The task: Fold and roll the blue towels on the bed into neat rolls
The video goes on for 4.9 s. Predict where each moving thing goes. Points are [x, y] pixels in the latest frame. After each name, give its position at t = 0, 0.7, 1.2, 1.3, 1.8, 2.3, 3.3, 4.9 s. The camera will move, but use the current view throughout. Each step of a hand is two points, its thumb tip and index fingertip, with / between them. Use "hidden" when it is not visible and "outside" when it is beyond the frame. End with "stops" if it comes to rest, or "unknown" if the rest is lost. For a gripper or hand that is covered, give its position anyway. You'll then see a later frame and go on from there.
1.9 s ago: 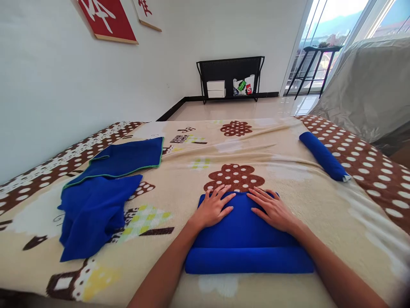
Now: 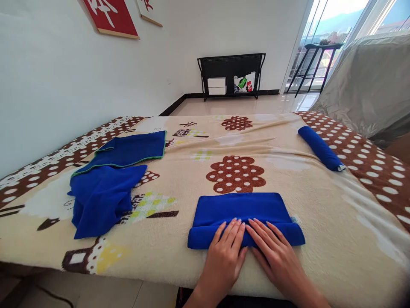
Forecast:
blue towel: [245, 222] [242, 222] [245, 220] [243, 221] [243, 221] [242, 217] [239, 205] [239, 198]
left hand: [246, 248]/[249, 227] [219, 234]/[221, 217] [243, 229]/[244, 212] [233, 227]/[230, 209] [216, 250]/[227, 232] [199, 229]/[210, 222] [226, 210]/[226, 196] [232, 207]/[235, 189]
right hand: [257, 250]/[247, 229] [266, 238]/[265, 216] [248, 228]/[243, 212] [259, 225]/[257, 207] [278, 251]/[266, 232] [287, 228]/[277, 223] [254, 211]/[251, 195] [250, 205]/[245, 187]

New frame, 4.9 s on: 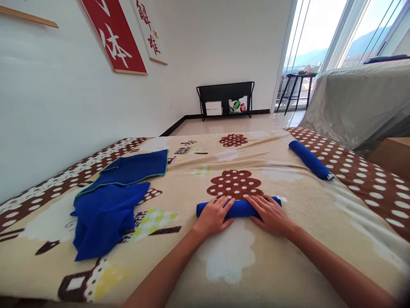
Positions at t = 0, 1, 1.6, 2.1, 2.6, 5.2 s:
blue towel: [240, 208] [242, 206] [246, 222] [288, 204] [298, 206] [296, 157]
left hand: [234, 217]/[235, 199] [214, 205]/[218, 196] [218, 235]/[219, 223] [283, 258]/[276, 248] [295, 259]/[275, 228] unknown
right hand: [251, 215]/[245, 198] [265, 208]/[258, 194] [282, 220]/[275, 213] [328, 222]/[299, 187] [311, 199]/[306, 182] [310, 236]/[303, 218]

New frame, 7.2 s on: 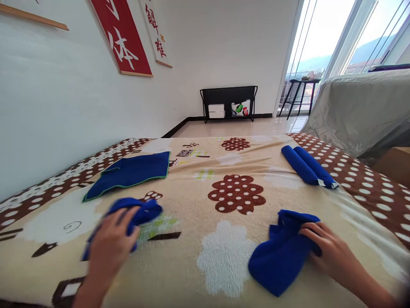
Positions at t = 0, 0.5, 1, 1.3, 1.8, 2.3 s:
blue towel: [285, 250] [297, 254] [272, 266] [276, 278] [277, 270] [274, 262]
blue towel: [125, 218] [96, 210] [92, 218] stops
left hand: [148, 230]/[153, 212] [132, 212]/[137, 204] [260, 278]/[265, 256] [266, 292]/[277, 279] [217, 266]/[217, 253] [202, 257]/[203, 258]
right hand: [311, 246]/[297, 235] [323, 258]/[312, 242] outside/[269, 289] [294, 294]/[281, 262] [337, 279]/[323, 266] [332, 249]/[317, 229]

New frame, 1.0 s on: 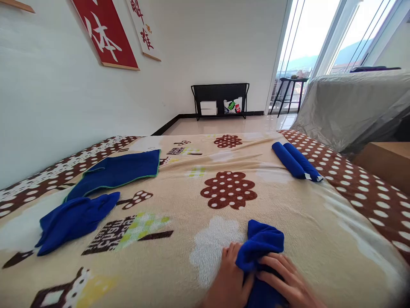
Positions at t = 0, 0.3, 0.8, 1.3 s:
blue towel: [263, 257] [265, 268] [266, 260] [264, 253]
left hand: [251, 269]/[256, 248] [257, 282]/[267, 269] [208, 261]/[209, 249] [193, 254]/[194, 254]
right hand: [271, 296]/[259, 279] [282, 281]/[271, 252] [320, 263]/[308, 253] [316, 237]/[303, 219]

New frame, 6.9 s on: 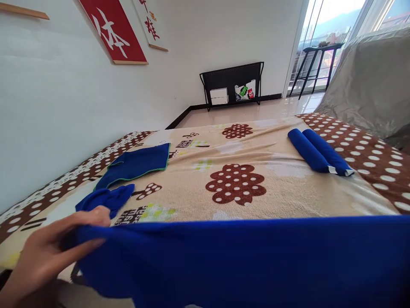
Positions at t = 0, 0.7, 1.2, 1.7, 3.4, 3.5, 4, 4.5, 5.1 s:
blue towel: hidden [245, 223] [239, 231] [234, 219] [236, 225] [236, 225] [236, 226] [240, 225] [239, 224]

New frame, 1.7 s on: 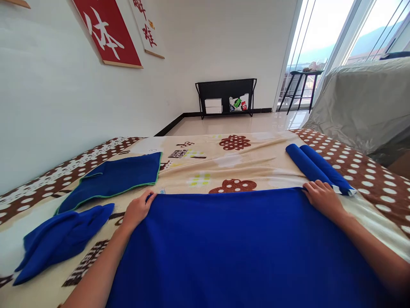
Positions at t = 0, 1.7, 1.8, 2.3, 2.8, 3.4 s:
blue towel: [240, 250] [245, 262] [245, 262] [241, 257] [246, 256] [244, 253]
left hand: [156, 196]/[155, 197] [151, 274]/[153, 248] [209, 241]/[211, 217] [152, 214]/[150, 202] [150, 221]/[159, 209] [153, 220]/[156, 211]
right hand: [304, 192]/[306, 191] [326, 247]/[317, 223] [277, 233]/[269, 213] [315, 210]/[308, 194] [326, 202]/[324, 199] [320, 195]/[326, 194]

